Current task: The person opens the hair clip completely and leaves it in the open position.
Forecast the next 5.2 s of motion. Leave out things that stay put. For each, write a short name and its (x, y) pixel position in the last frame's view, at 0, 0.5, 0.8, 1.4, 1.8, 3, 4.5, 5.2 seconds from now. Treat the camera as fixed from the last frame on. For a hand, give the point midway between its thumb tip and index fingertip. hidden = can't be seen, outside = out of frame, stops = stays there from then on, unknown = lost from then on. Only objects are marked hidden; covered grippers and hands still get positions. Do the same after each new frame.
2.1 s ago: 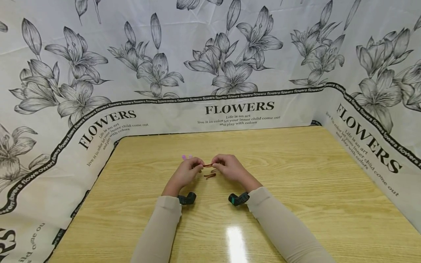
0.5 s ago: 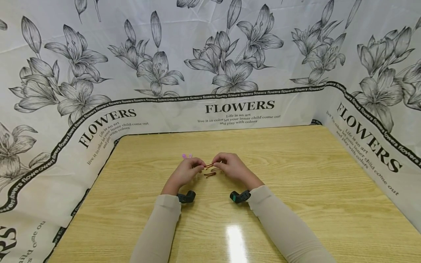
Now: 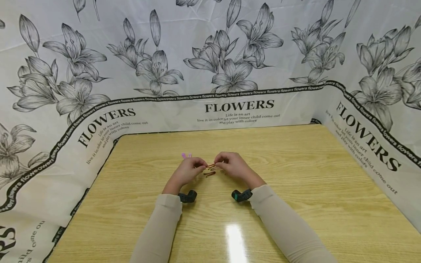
red hair clip: (210, 166) (215, 169) (218, 172) (219, 174) stops
left hand: (214, 166) (217, 170) (220, 173) (221, 174) (221, 175) (221, 177) (220, 174) (214, 168)
right hand: (222, 163) (226, 167) (228, 170) (229, 173) (229, 174) (228, 174) (228, 172) (222, 168)

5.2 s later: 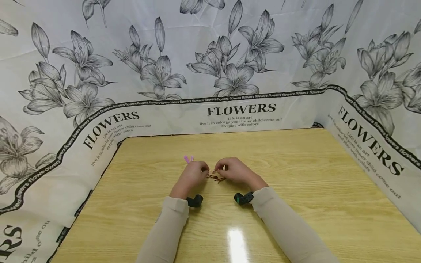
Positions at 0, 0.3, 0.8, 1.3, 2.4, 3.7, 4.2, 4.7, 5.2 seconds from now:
left hand: (215, 170) (211, 168) (204, 163) (197, 160) (193, 160) (197, 159) (197, 160) stops
right hand: (223, 170) (219, 167) (214, 163) (207, 160) (198, 155) (199, 155) (198, 156) (199, 158) (201, 159)

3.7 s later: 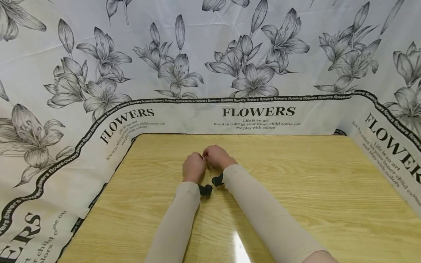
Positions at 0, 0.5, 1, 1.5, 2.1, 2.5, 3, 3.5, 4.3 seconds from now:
light pink hair clip: (204, 159) (204, 158) (204, 159) (204, 161) (207, 162) (207, 161) (209, 157) (213, 155) (224, 157)
left hand: (210, 160) (209, 161) (209, 163) (209, 164) (209, 163) (209, 160) (213, 155) (217, 154) (226, 156)
right hand: (211, 156) (211, 157) (212, 159) (213, 161) (216, 160) (217, 160) (219, 157) (223, 155) (233, 156)

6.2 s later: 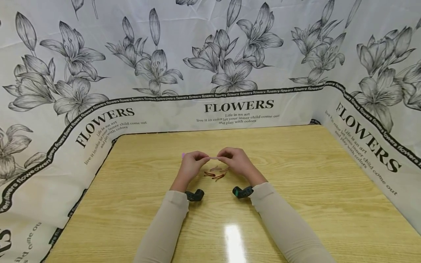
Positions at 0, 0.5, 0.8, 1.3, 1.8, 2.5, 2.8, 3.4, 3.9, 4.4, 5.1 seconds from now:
light pink hair clip: (213, 158) (213, 158) (214, 158) (214, 159) (213, 160) (214, 158) (214, 158) (213, 159) (215, 162) (220, 167) (226, 169)
left hand: (216, 157) (216, 158) (217, 158) (217, 159) (216, 161) (218, 160) (218, 160) (216, 160) (217, 163) (221, 167) (229, 173)
right hand: (224, 157) (223, 157) (224, 157) (224, 158) (224, 161) (225, 159) (225, 158) (224, 159) (226, 162) (232, 167) (237, 169)

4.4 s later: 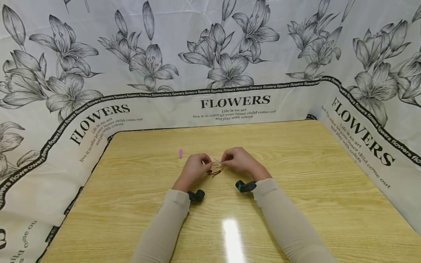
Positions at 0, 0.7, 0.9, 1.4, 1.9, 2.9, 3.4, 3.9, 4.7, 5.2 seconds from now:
light pink hair clip: (216, 163) (223, 166) (224, 167) (227, 170) stops
left hand: (218, 163) (226, 169) (227, 170) (230, 174) (231, 174) (231, 175) (231, 174) (228, 172) (222, 166) (214, 161)
right hand: (229, 163) (234, 165) (235, 165) (236, 167) (237, 168) (238, 169) (238, 169) (237, 166) (230, 164) (219, 159)

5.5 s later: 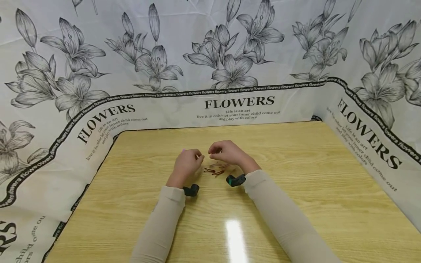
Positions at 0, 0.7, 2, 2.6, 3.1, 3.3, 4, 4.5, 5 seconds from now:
purple-pink hair clip: (184, 153) (184, 153) (184, 153) (184, 153) (184, 152) (185, 153) (185, 154) (188, 151) (193, 147)
left hand: (209, 157) (198, 155) (189, 155) (189, 156) (188, 156) (189, 158) (189, 157) (192, 154) (196, 148)
right hand: (216, 154) (207, 152) (196, 149) (194, 150) (192, 148) (192, 149) (194, 150) (198, 148) (204, 147)

